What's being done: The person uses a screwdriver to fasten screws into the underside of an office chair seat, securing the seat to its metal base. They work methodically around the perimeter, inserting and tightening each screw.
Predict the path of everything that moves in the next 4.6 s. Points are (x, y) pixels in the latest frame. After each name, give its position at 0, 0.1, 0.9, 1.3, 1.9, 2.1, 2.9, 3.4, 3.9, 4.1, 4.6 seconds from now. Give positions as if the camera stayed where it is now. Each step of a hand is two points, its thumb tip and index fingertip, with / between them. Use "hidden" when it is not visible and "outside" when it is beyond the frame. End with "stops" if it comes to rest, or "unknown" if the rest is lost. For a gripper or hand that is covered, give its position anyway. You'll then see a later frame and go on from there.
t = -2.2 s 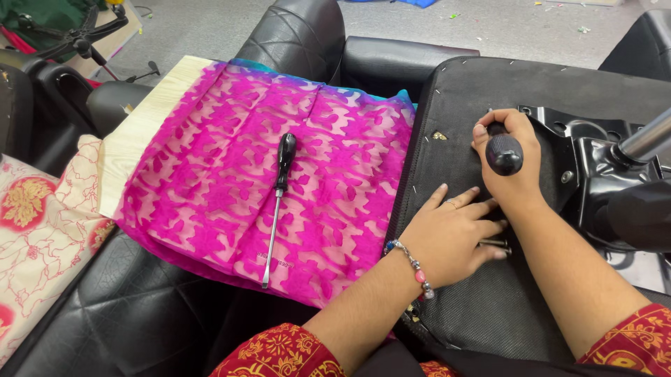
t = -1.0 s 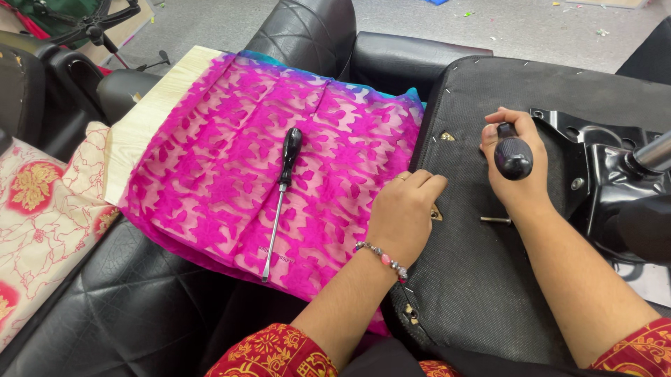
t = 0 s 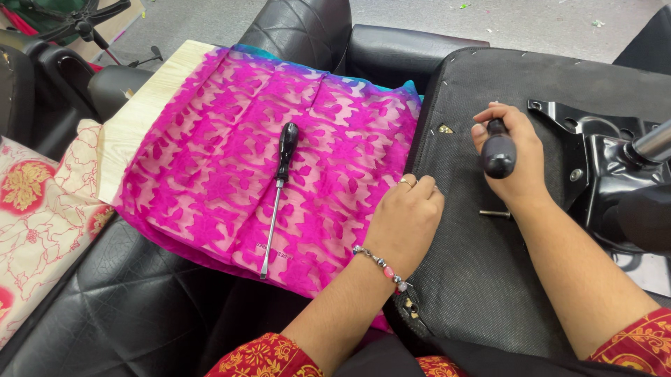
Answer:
large black-handled Phillips screwdriver: (498, 145) (489, 147) (486, 146) (521, 137) (484, 152) (487, 159) (502, 154) stops
left hand: (429, 208)/(434, 201) (433, 207)/(434, 194) (433, 208)/(439, 198) (433, 209)/(434, 205) (409, 199)/(421, 168) (411, 190)/(414, 166) (409, 188)/(412, 173) (416, 192)/(424, 178) (432, 203)/(442, 167) (440, 202)/(450, 163) (450, 200)/(455, 162)
right hand: (472, 124)/(481, 119) (468, 133)/(477, 122) (465, 133)/(475, 122) (486, 113)/(499, 105) (500, 150)/(475, 142) (514, 156)/(475, 145) (457, 211)/(437, 198) (461, 215)/(442, 208) (457, 214)/(449, 198) (454, 216)/(452, 196) (461, 200)/(462, 182)

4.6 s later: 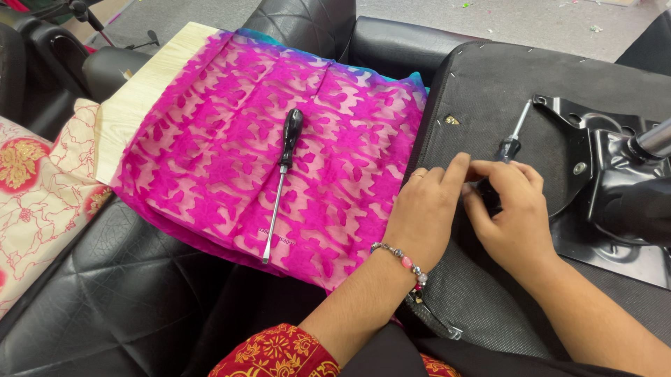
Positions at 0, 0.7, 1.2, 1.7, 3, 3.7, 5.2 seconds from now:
left hand: (455, 190)/(462, 151) (440, 189)/(445, 151) (438, 187)/(439, 154) (436, 188)/(439, 148) (437, 190)/(440, 148) (439, 192)/(442, 150) (442, 192)/(440, 146)
right hand: (467, 190)/(469, 172) (456, 194)/(451, 182) (453, 194)/(448, 184) (447, 192)/(449, 185) (442, 189)/(454, 189) (444, 193)/(456, 192) (446, 191)/(457, 194)

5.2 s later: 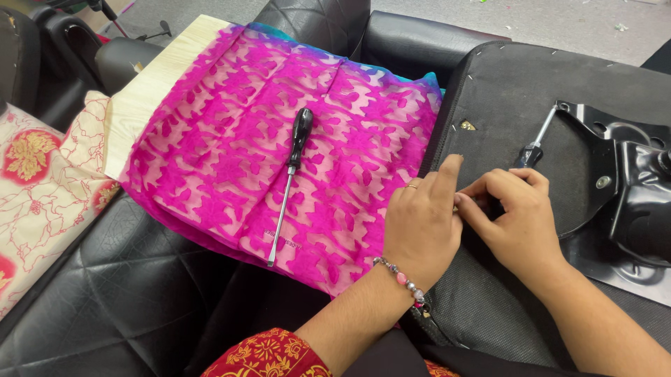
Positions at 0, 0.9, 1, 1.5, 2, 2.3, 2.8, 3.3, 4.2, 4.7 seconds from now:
large black-handled Phillips screwdriver: (529, 155) (527, 156) (529, 156) (542, 181) (576, 149) (562, 162) (580, 166) (580, 153) (576, 134) (588, 148)
left hand: (455, 203)/(454, 156) (467, 201)/(468, 199) (460, 202)/(470, 199) (466, 203)/(471, 195) (473, 213)/(469, 205) (461, 204)/(465, 203) (465, 201)/(465, 198) (461, 202)/(465, 198) (473, 211)/(465, 198) (472, 204)/(462, 190)
right hand: (459, 201)/(471, 205) (529, 200)/(497, 168) (533, 204)/(506, 170) (512, 186)/(583, 160) (525, 151)/(578, 114) (493, 166)/(534, 132) (522, 156)/(538, 155) (512, 147)/(560, 121) (512, 155)/(530, 152) (510, 172)/(530, 165)

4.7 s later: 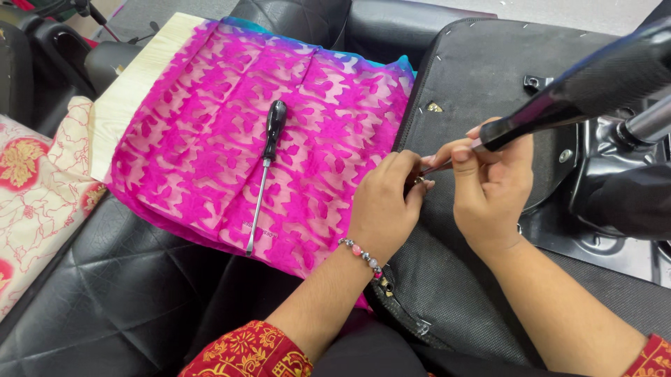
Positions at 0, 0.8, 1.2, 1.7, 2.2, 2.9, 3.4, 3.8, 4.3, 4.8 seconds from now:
large black-handled Phillips screwdriver: (529, 117) (478, 98) (471, 88) (420, 97) (466, 87) (488, 88) (454, 95) (419, 102) (419, 99) (435, 90)
left hand: (430, 181)/(420, 169) (425, 182)/(427, 162) (427, 180)/(424, 162) (429, 184)/(421, 165) (430, 184)/(423, 170) (424, 182)/(421, 155) (427, 185)/(426, 157) (423, 175)/(423, 160) (421, 182)/(421, 162) (417, 182)/(419, 165)
right hand: (459, 147)/(479, 139) (436, 147)/(446, 146) (426, 139)/(440, 139) (417, 151)/(423, 143) (422, 146)/(436, 138) (440, 146)/(430, 146) (424, 149)/(433, 152) (423, 159)/(429, 154) (416, 156)/(432, 158) (419, 152)/(431, 151)

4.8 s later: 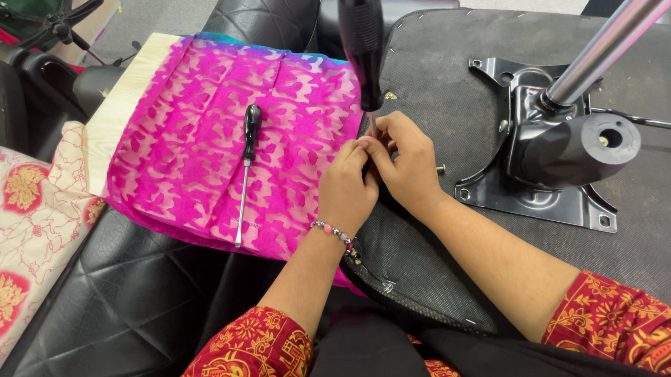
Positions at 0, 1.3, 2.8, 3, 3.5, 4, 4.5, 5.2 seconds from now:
large black-handled Phillips screwdriver: (369, 82) (364, 88) (390, 86) (382, 83) (386, 92) (369, 88) (369, 96) (400, 85)
right hand: (364, 136)/(375, 135) (368, 138)/(375, 136) (374, 133)/(369, 119) (377, 127)/(369, 127) (367, 136)/(374, 128) (366, 135)/(378, 133) (369, 135)/(369, 126) (373, 132)/(370, 125)

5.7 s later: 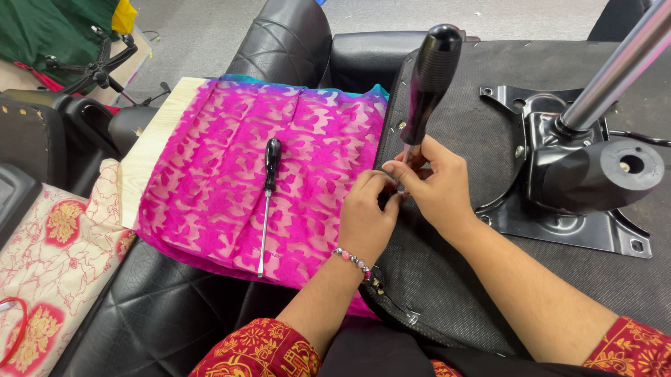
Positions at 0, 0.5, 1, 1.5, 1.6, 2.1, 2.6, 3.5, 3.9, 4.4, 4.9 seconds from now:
large black-handled Phillips screwdriver: (419, 113) (423, 115) (411, 117) (399, 122) (395, 125) (407, 123) (389, 133) (402, 128) (393, 137) (401, 126) (411, 121)
right hand: (388, 162)/(403, 164) (404, 161)/(393, 158) (390, 165)/(402, 161) (390, 171)/(404, 167) (384, 172)/(404, 168) (396, 169)/(391, 164) (389, 176)/(387, 174) (393, 171)/(395, 167) (389, 177)/(386, 167) (390, 169)/(402, 165) (398, 164)/(401, 156)

